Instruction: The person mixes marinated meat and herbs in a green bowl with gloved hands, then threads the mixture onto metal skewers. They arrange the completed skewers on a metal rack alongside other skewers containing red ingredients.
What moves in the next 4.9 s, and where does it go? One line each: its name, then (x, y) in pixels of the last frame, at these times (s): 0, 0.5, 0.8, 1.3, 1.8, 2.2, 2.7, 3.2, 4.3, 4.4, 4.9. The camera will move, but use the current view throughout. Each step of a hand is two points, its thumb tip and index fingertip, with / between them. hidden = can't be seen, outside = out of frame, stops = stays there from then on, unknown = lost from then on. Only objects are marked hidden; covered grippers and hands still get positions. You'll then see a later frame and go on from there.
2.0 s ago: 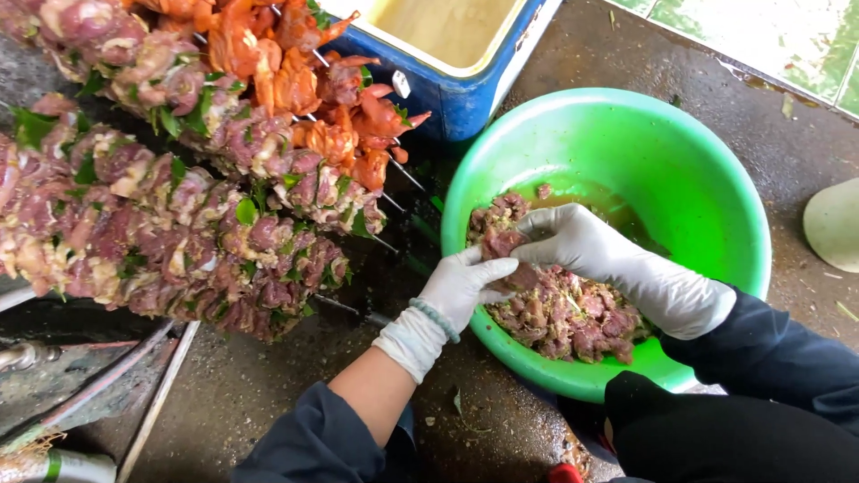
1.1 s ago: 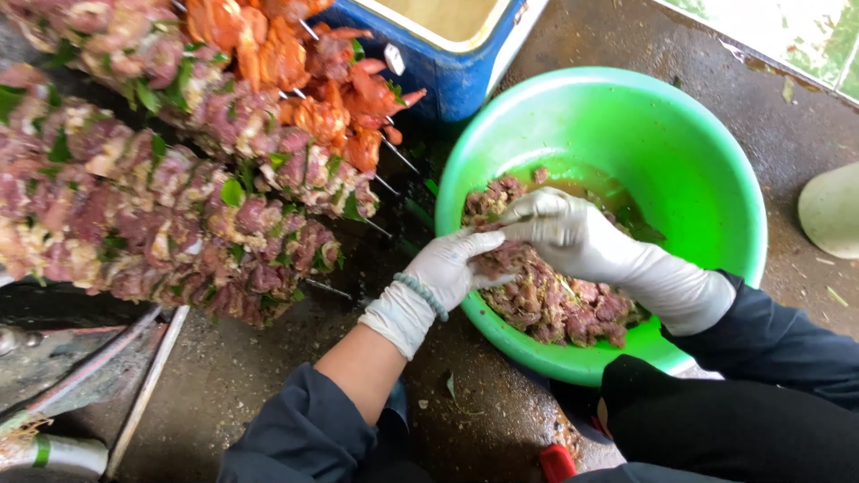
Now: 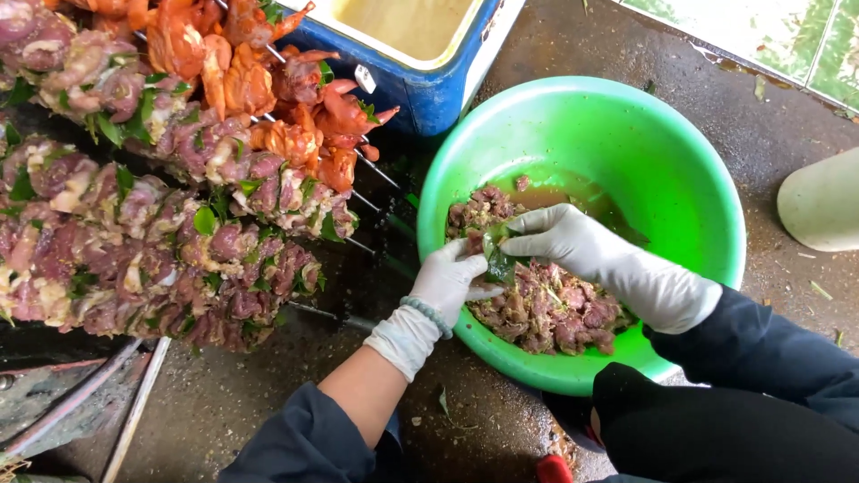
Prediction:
marinated meat and leaf bundle: (486, 252) (469, 249) (462, 246) (454, 246) (498, 254) (484, 252) (472, 240) (386, 229) hidden hidden hidden
long metal skewer of marinated meat: (121, 204) (121, 204) (121, 204) (121, 204) (121, 204) (121, 204) (121, 204) (121, 204) (117, 274) (125, 274) (91, 277)
left hand: (489, 255)/(485, 241) (487, 258)/(475, 239) (477, 262)/(466, 243) (468, 256)/(457, 236) (512, 268)/(505, 239) (495, 255)/(489, 237) (482, 236)/(473, 224) (388, 229)/(382, 211) unknown
right hand: (494, 250)/(494, 237) (541, 207)/(534, 199) (527, 256)/(529, 237) (567, 227)/(550, 228) (518, 220)/(507, 229) (489, 240)/(485, 229) (519, 249)/(470, 227) (423, 232)/(384, 220) outside outside unknown

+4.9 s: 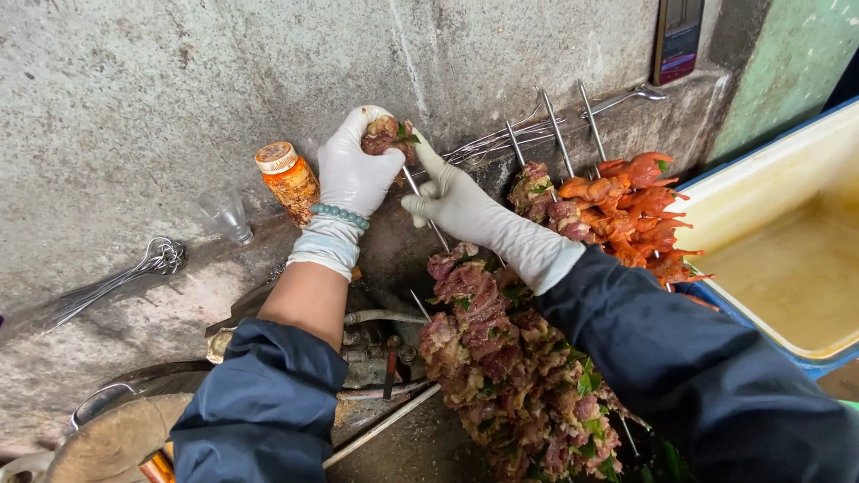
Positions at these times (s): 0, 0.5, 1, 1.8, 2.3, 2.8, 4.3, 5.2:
marinated meat and leaf bundle: (387, 137) (392, 135) (402, 146) (467, 232) (462, 215) hidden (509, 256) (509, 256)
long metal skewer of marinated meat: (507, 349) (511, 349) (506, 349) (507, 311) stops
left hand: (395, 149)/(393, 119) (410, 144)/(411, 108) (409, 160)/(417, 130) (462, 241)/(471, 221) (446, 220)/(460, 201) (593, 283)/(614, 267) outside outside
right hand: (400, 206)/(412, 133) (413, 184)/(412, 133) (415, 185)/(417, 140) (558, 204)/(522, 184) outside outside outside outside

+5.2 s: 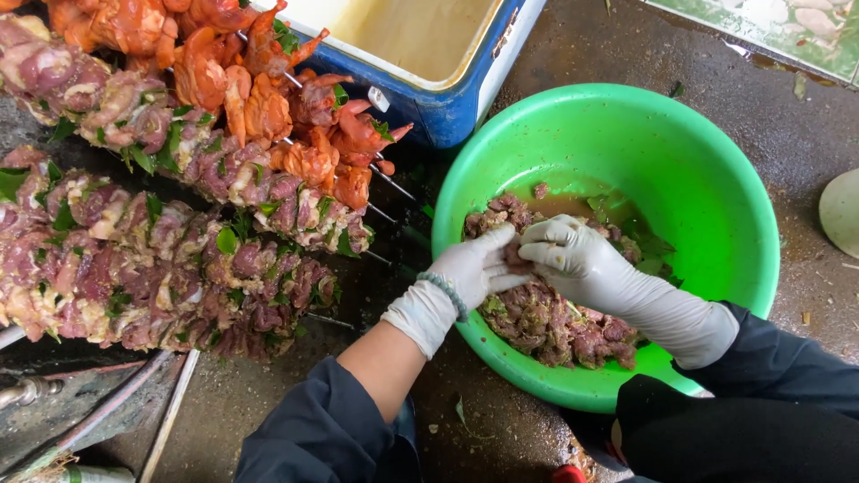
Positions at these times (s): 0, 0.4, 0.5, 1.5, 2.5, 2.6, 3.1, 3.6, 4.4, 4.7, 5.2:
marinated meat and leaf bundle: (517, 250) (489, 259) (488, 258) (538, 271) (507, 242) (507, 238) (512, 253) (521, 252) (487, 264) (506, 266) (512, 257)
left hand: (516, 225)/(522, 237) (494, 256)/(491, 243) (491, 257)/(487, 244) (550, 283)/(540, 264) (502, 232)/(490, 222) (500, 231)/(489, 221) (503, 255)/(495, 240) (535, 273)/(522, 255) (499, 266)/(492, 245) (510, 267)/(503, 246) (516, 264)/(503, 251)
right hand: (531, 252)/(508, 257) (568, 293)/(558, 275) (556, 299)/(549, 282) (544, 266)/(547, 253) (516, 276)/(507, 251) (521, 266)/(516, 262) (518, 275)/(512, 255) (530, 270)/(531, 227) (605, 223)/(599, 190) (553, 264)/(557, 240) (526, 269)/(524, 257)

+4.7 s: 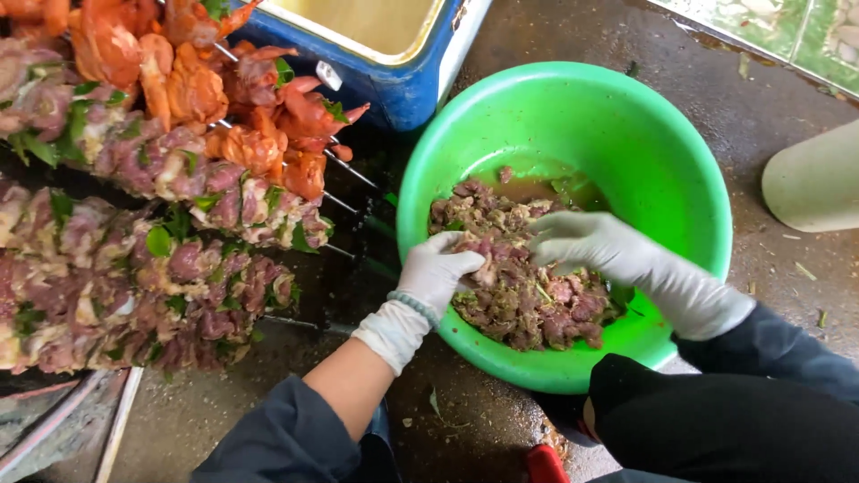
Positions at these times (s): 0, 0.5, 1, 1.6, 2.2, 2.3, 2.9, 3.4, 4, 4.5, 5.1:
marinated meat and leaf bundle: (475, 258) (481, 247) (489, 241) (484, 245) (477, 253) (469, 249) (483, 255) (488, 245) (299, 255) outside outside
left hand: (480, 259)/(471, 236) (485, 254)/(471, 241) (513, 254)/(500, 229) (495, 239)/(476, 232) (479, 256)/(474, 239) (472, 252)/(469, 235) (489, 257)/(480, 237) (500, 258)/(486, 235) (312, 249)/(298, 227) outside outside
right hand: (524, 254)/(526, 228) (496, 260)/(493, 247) (509, 249)/(505, 245) (529, 266)/(489, 246) (547, 242)/(513, 232) (589, 215)/(580, 209) (573, 266)/(557, 248) (500, 261)/(493, 253) (309, 254)/(296, 247) (253, 261)/(228, 225) (288, 263)/(267, 226)

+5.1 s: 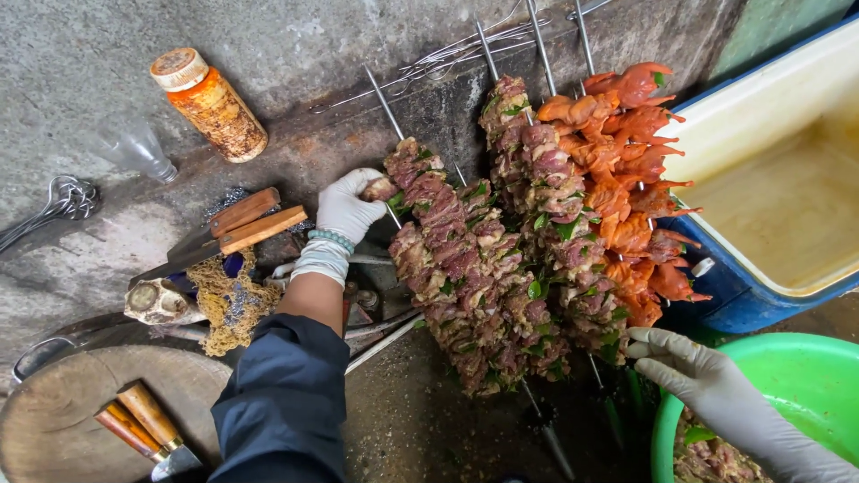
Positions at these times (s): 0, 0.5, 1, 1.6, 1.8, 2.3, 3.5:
marinated meat and leaf bundle: (381, 190) (398, 214) (404, 224) hidden hidden hidden hidden
left hand: (380, 204)/(386, 179) (398, 226)/(400, 201) (392, 244)/(403, 204) (668, 298)/(673, 276) (770, 389)/(801, 385) outside/(775, 449) outside/(776, 478)
right hand: (639, 366)/(627, 333) (645, 365)/(631, 333) (646, 357)/(635, 324) outside outside outside outside

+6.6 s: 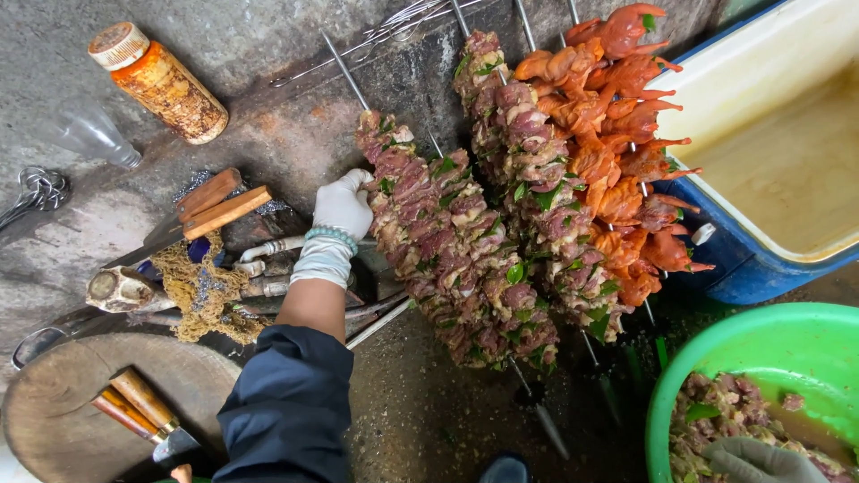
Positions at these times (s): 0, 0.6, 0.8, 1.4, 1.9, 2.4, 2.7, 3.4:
marinated meat piece: hidden hidden hidden hidden outside (773, 471) (754, 463) (730, 453)
left hand: (363, 193)/(370, 184) (385, 222)/(356, 202) (540, 237)/(525, 238) (786, 476)/(816, 469) outside outside (749, 441)/(754, 452) (737, 458)/(739, 442)
right hand: (789, 441)/(778, 438) (858, 462)/(855, 451) outside outside outside/(801, 475) (793, 471)/(792, 459) (789, 473)/(775, 447) outside

